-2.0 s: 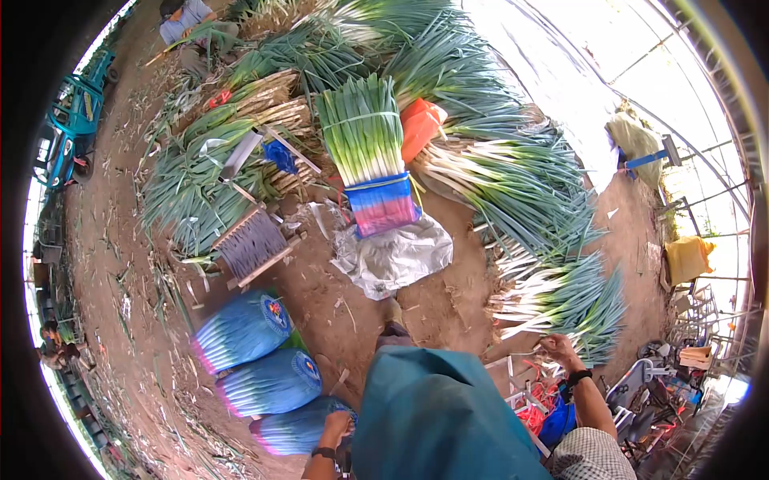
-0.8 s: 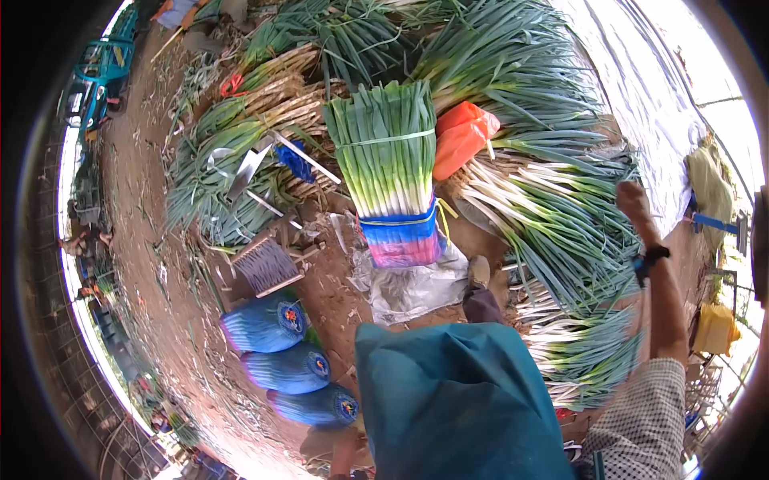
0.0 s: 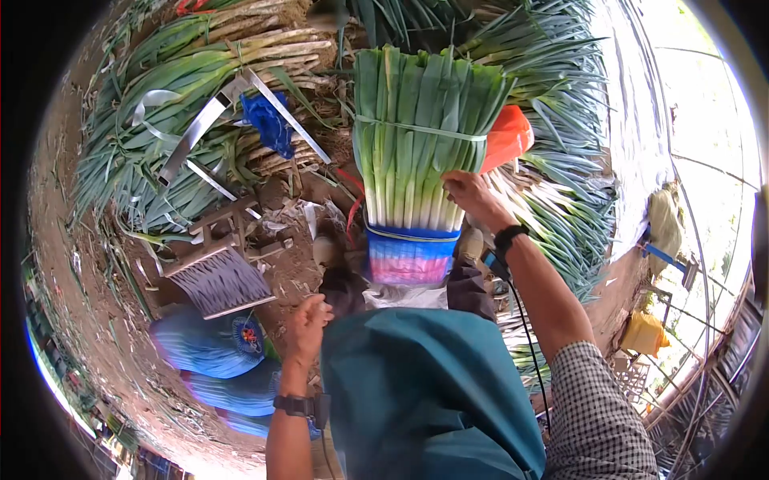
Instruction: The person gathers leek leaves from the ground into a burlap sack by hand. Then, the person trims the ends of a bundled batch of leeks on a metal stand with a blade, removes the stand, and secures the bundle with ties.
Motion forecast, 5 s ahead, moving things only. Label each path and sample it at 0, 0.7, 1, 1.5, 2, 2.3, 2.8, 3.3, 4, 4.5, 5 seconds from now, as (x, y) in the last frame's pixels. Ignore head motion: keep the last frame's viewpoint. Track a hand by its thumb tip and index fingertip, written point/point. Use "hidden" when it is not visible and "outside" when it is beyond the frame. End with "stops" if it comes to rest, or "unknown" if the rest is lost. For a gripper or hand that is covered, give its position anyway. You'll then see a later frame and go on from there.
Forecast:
yellowed leek leaf: hidden hidden hidden hidden (387, 92) (387, 92) (387, 92) (386, 99) (388, 104) (371, 126) (389, 217)
left hand: (323, 307)/(324, 298) (448, 212)/(441, 195) (439, 252)/(433, 242) (379, 261)/(375, 254) (373, 264)/(369, 258) (369, 251)/(366, 244) (397, 235)/(397, 233) (374, 223)/(373, 220) (377, 179)/(373, 187) (372, 180)/(372, 189) (410, 245)/(413, 253)
right hand: (449, 182)/(445, 181) (454, 111)/(451, 109) (453, 102)/(450, 100) (455, 65)/(460, 53) (493, 159)/(494, 162) (466, 168)/(465, 175) (383, 165)/(386, 161) (379, 150)/(383, 159) (378, 157)/(385, 167) (382, 162)/(386, 167) (411, 287)/(415, 290)

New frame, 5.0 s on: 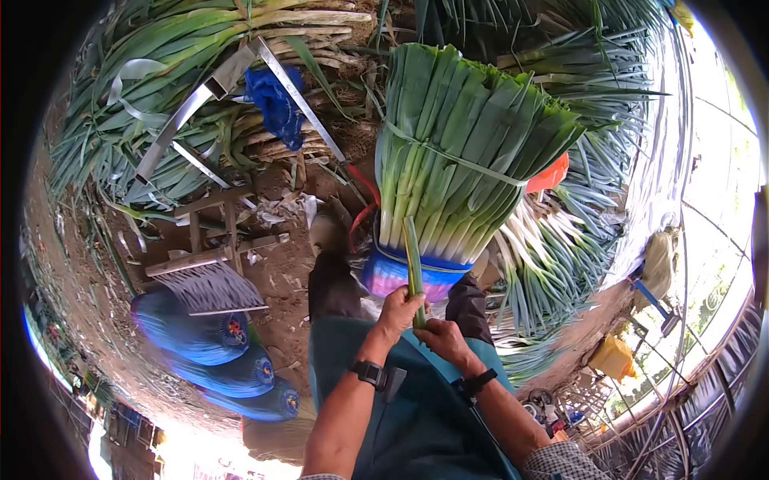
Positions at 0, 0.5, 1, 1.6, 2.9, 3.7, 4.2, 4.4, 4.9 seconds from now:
blue and pink mesh bag: (406, 274) (406, 274) (406, 274) (406, 274) (406, 274) (411, 278) (450, 280) (438, 277) (454, 277)
yellowed leek leaf: (415, 270) (262, 294) (106, 315) hidden hidden hidden hidden hidden hidden
yellow tie strap: (430, 266) (430, 266) (430, 266) (430, 266) (433, 268) (407, 299) (462, 270) (473, 257) (481, 244)
left hand: (428, 294)/(429, 298) (308, 287)/(319, 296) (127, 325)/(133, 324) (373, 258)/(373, 262) (385, 256)/(384, 258) (379, 280)/(368, 279) (437, 283)/(438, 280) (428, 299)/(428, 296) (420, 262)/(420, 272)
right hand: (419, 331)/(422, 332) (450, 315)/(449, 309) (440, 330)/(441, 326) (486, 297)/(481, 301) (489, 259)/(484, 264) (442, 299)/(443, 300) (457, 285)/(456, 289) (483, 263)/(475, 267) (481, 256)/(478, 255)

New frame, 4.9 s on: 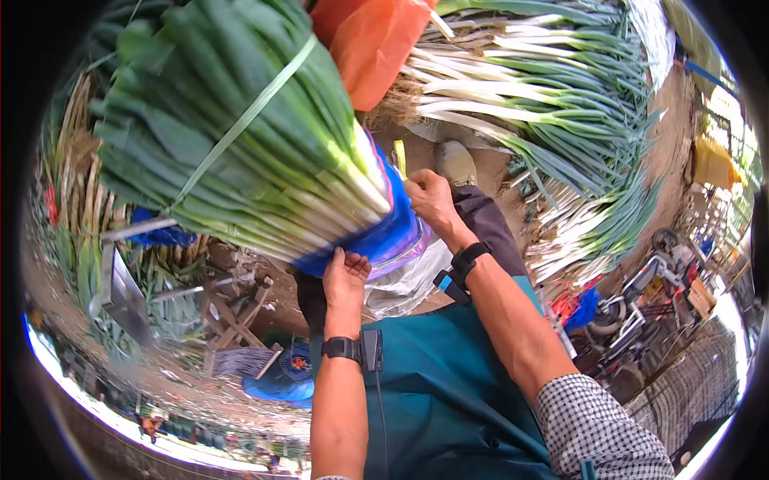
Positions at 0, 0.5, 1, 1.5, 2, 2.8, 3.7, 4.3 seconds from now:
blue and pink mesh bag: (390, 230) (383, 229) (394, 218) (399, 220) (395, 228) (390, 228) (315, 260) (268, 246)
yellow tie strap: (401, 162) (440, 182) (440, 182) (434, 182) (404, 140) (404, 140) hidden hidden
left hand: (336, 247)/(348, 254) (335, 247)/(348, 254) (331, 256)/(342, 265) (353, 245)/(346, 242) (372, 266)/(370, 262) (333, 251)/(328, 250) (286, 268)/(279, 255) (197, 236)/(179, 228)
right hand: (403, 182)/(405, 179) (376, 162)/(376, 166) (540, 228)/(539, 225) (463, 192)/(458, 195) (385, 166)/(387, 175) (389, 155)/(387, 165) (305, 208)/(301, 213) (263, 145)/(256, 151)

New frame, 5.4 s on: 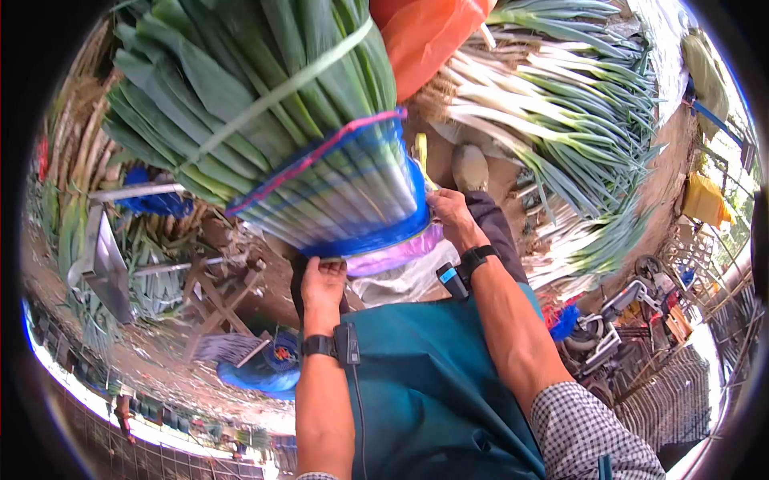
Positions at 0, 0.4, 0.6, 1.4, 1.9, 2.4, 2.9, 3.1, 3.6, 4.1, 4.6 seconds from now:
tied bundle of trimmed leeks: (294, 126) (294, 126) (294, 126) (294, 126) (294, 126) (294, 126) (294, 126) (294, 126) (283, 93) (287, 102) (296, 106)
blue and pink mesh bag: (348, 198) (351, 203) (341, 207) (350, 210) (327, 217) (319, 204) (320, 213) (351, 193) (336, 184) (324, 196) (341, 216)
yellow tie strap: (384, 246) (340, 194) (335, 204) (319, 199) (319, 199) (319, 199) (319, 199) (319, 199) (383, 169) (365, 174) (368, 190)
left hand: (314, 254)/(322, 252) (260, 234)/(269, 229) (249, 236)/(258, 237) (237, 219)/(234, 210) (205, 216)/(203, 208) (201, 197)/(212, 198) (193, 204)/(196, 202) (194, 208)/(200, 201) (107, 58)/(95, 49) (166, 44)/(168, 21) (170, 45)/(177, 11)
right hand: (425, 194)/(423, 199) (406, 122)/(401, 128) (403, 133)/(404, 146) (419, 104)/(417, 102) (391, 96)/(386, 91) (371, 66)/(368, 59) (347, 142)/(347, 138) (237, 151)/(243, 164) (245, 160)/(243, 175) (232, 124)/(242, 123) (233, 119)/(236, 133)

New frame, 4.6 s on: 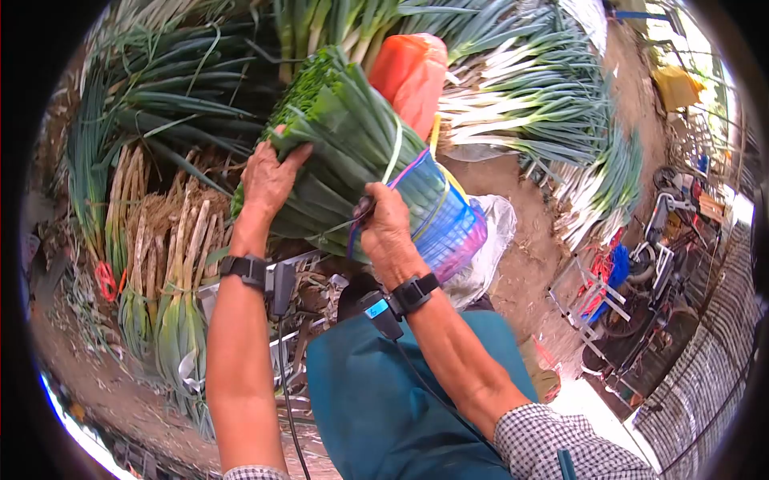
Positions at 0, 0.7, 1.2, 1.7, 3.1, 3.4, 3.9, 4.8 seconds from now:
tied bundle of trimmed leeks: (367, 174) (440, 225) (506, 278) (546, 300) (529, 331) (531, 327) stops
blue and pink mesh bag: (435, 218) (539, 271) hidden hidden (512, 261) (515, 265) (530, 259) (568, 266)
yellow tie strap: (439, 204) (518, 232) hidden hidden (491, 252) (495, 248) (505, 238) (548, 254)
left hand: (308, 149)/(285, 127) (475, 286)/(457, 255) (624, 390)/(630, 372) (599, 296)/(586, 273) (493, 287)/(488, 281) (512, 298)/(507, 297) (530, 279)/(510, 291) (546, 289)/(529, 297)
right hand: (370, 182)/(375, 189) (500, 289)/(504, 292) (582, 333)/(570, 328) (576, 339)/(565, 334) (575, 344)/(568, 341) (576, 348)/(569, 345) (578, 346)/(572, 343) (572, 332)/(567, 329)

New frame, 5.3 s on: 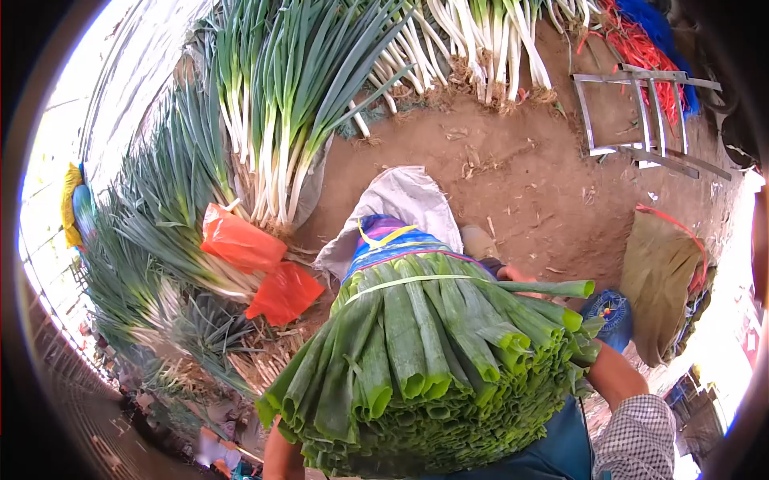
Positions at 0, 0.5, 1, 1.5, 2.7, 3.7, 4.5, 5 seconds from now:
tied bundle of trimmed leeks: (427, 342) (420, 339) (413, 332) (391, 349) (353, 381) (384, 340) (371, 380) (379, 372)
blue and pink mesh bag: (394, 242) (393, 245) (381, 243) (352, 267) hidden (350, 361) (358, 387) (306, 330)
yellow tie strap: (387, 238) (383, 237) (376, 236) (345, 252) hidden hidden hidden hidden
left hand: (319, 345)/(329, 352) (330, 322)/(337, 328) (327, 282)/(327, 280) (312, 329)/(304, 317) (323, 410)/(321, 401) (384, 405)/(381, 402) (398, 414)/(402, 406) (381, 435)/(385, 425)
right hand: (500, 281)/(499, 278) (487, 269)/(483, 268) (465, 261)/(463, 264) (466, 280)/(465, 280) (411, 317)/(412, 316) (417, 357)/(421, 352) (401, 357)/(408, 351) (382, 265)/(385, 258)

